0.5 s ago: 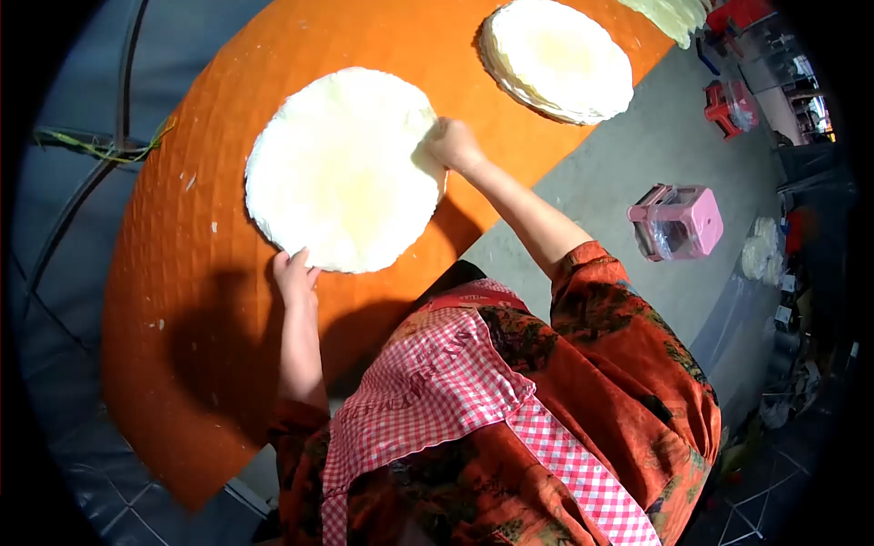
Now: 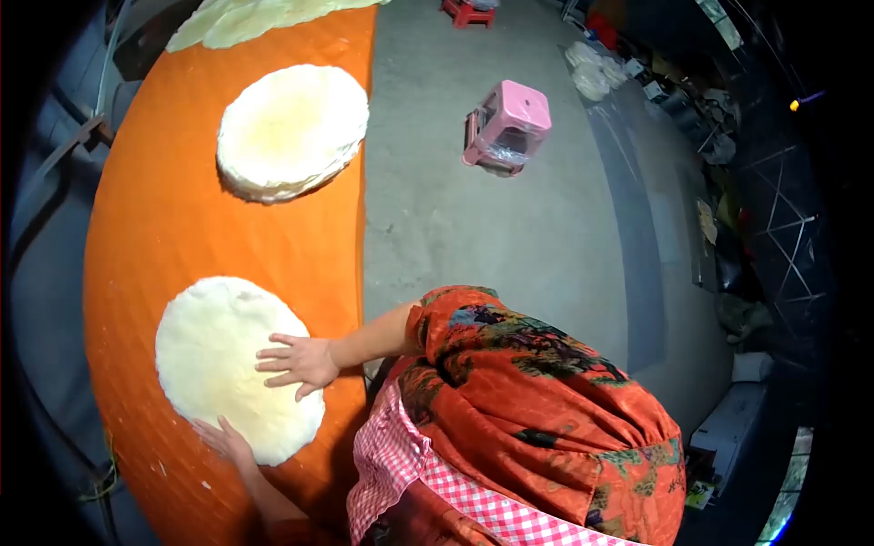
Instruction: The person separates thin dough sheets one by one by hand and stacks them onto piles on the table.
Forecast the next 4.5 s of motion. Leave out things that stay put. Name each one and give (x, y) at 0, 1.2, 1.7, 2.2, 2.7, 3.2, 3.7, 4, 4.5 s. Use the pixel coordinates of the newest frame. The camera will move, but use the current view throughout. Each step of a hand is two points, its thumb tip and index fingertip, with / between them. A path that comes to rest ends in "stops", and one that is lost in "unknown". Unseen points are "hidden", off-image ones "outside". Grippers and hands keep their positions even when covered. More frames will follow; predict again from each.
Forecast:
round stack of thin dough sheets: (239, 369) (239, 369) (243, 369) (248, 343) (423, 125) (319, 74) (291, 133) (286, 142) (281, 128)
thick round stack of dough sheets: (292, 131) (292, 131) (292, 131) (292, 131) (292, 131) hidden hidden hidden (289, 102)
left hand: (218, 417)/(193, 418) (205, 430)/(210, 425) (213, 439)/(221, 431) (215, 360)/(221, 342) (369, 127)/(362, 126) (258, 50)/(262, 60) (230, 152)/(220, 161) (224, 151)/(212, 165) (247, 119)/(262, 130)
right hand: (302, 402)/(271, 384) (217, 318)/(240, 311) (227, 313)/(237, 309) (283, 268)/(257, 257) (501, 69)/(481, 69) (382, 12)/(366, 20) (335, 56)/(329, 61) (332, 69)/(331, 65) (338, 56)/(340, 76)

